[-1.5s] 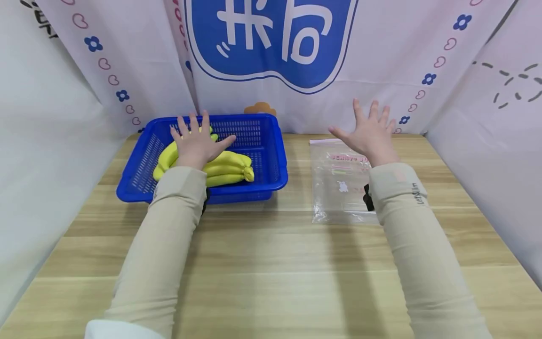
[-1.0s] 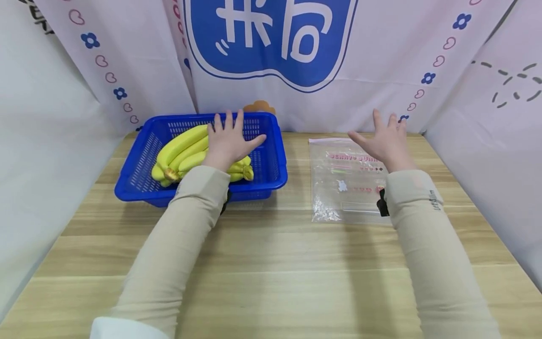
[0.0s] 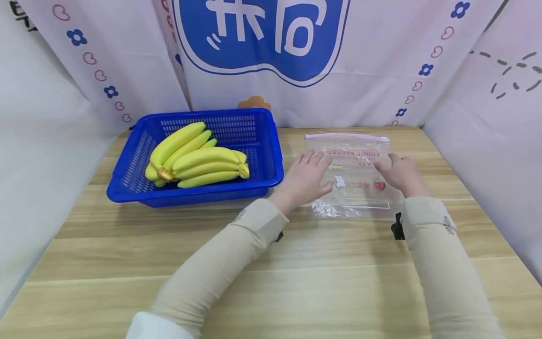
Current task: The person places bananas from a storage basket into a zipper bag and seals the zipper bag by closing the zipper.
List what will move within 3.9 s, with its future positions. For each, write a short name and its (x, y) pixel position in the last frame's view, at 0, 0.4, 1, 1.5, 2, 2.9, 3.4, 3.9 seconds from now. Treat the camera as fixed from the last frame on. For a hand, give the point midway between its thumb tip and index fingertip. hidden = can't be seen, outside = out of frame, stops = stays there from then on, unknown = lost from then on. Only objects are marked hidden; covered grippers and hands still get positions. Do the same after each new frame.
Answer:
left hand: (324, 170) (319, 187) (324, 196) (325, 198) (327, 203) (330, 204) (320, 198) (321, 196)
right hand: (374, 158) (375, 172) (366, 180) stops

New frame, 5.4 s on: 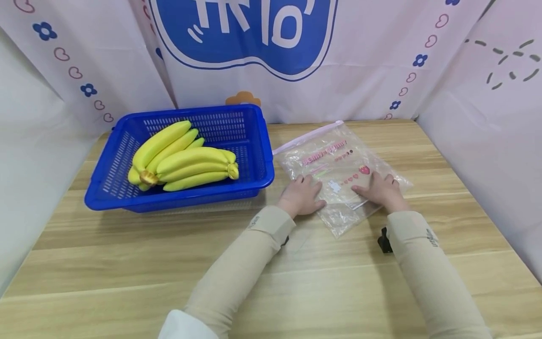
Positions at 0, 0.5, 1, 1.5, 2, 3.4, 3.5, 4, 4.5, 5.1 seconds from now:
left hand: (315, 191) (306, 183) (309, 188) (309, 187) (305, 187) (297, 180) (297, 180) (299, 183) stops

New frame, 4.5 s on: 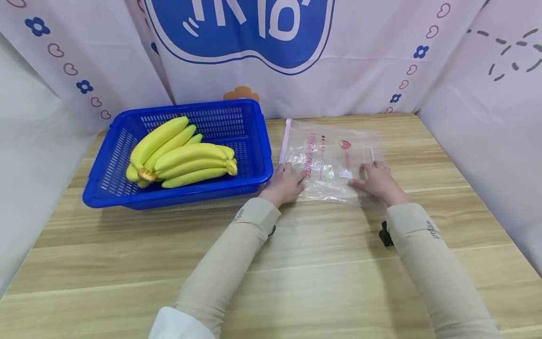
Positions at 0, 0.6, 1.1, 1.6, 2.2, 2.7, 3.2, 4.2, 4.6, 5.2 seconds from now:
clear zipper bag: (332, 163) (330, 160) (331, 162) (335, 164) (339, 165) (339, 165) (340, 166) (341, 161) (343, 158) (336, 152)
left hand: (299, 178) (300, 179) (302, 182) (302, 178) (283, 162) (277, 155) (273, 155) (285, 165) (296, 161) (293, 159)
right hand: (347, 174) (349, 175) (350, 174) (355, 175) (327, 174) (292, 190) (291, 196) (301, 188) (302, 173) (315, 152)

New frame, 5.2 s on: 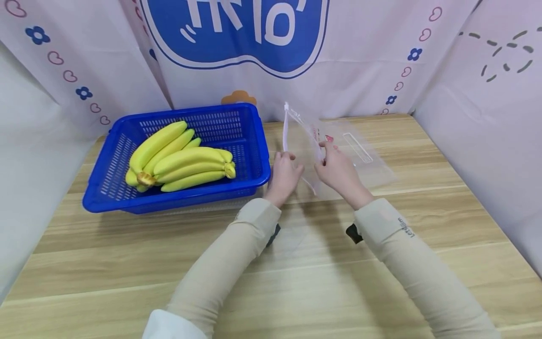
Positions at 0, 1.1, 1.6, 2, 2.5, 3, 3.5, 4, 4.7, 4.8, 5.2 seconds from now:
clear zipper bag: (333, 153) (324, 127) (320, 113) (316, 112) (315, 114) (321, 128) (316, 131) (320, 127) (325, 129) stops
left hand: (291, 161) (301, 136) (282, 123) (272, 110) (267, 103) (268, 102) (265, 105) (244, 105) (190, 149) (186, 154) (180, 160)
right hand: (312, 154) (334, 128) (337, 103) (340, 105) (341, 87) (349, 84) (340, 93) (341, 93) (345, 96) stops

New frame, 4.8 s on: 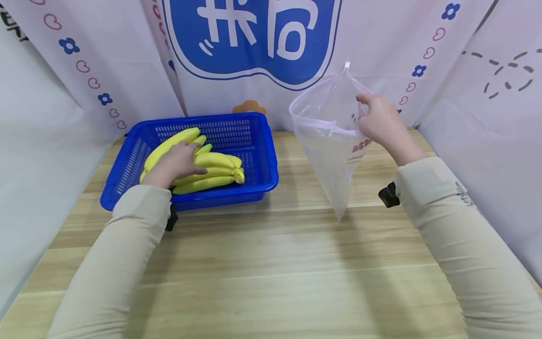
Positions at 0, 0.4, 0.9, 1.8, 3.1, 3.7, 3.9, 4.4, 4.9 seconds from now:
clear zipper bag: (332, 137) (332, 138) (331, 140) (330, 142) (327, 147) (326, 149) (327, 149) (330, 151) (332, 151)
bunch of yellow bananas: (207, 172) (206, 172) (210, 170) (211, 135) (256, 83) (283, 94) (289, 96) (298, 104) (302, 107)
left hand: (199, 158) (193, 163) (195, 158) (192, 127) (228, 94) (255, 102) (261, 106) (278, 114) (274, 109)
right hand: (352, 107) (351, 109) (350, 110) (347, 112) (342, 115) stops

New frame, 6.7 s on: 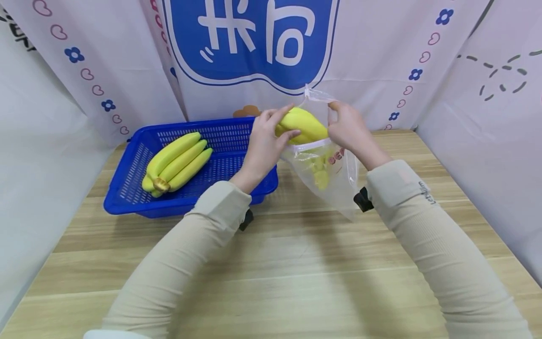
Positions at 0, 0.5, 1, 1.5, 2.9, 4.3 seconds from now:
bunch of yellow bananas: (308, 138) (311, 152) (323, 165) hidden hidden (336, 174)
left hand: (290, 119) (293, 127) (276, 123) (245, 120) (157, 147) (156, 165)

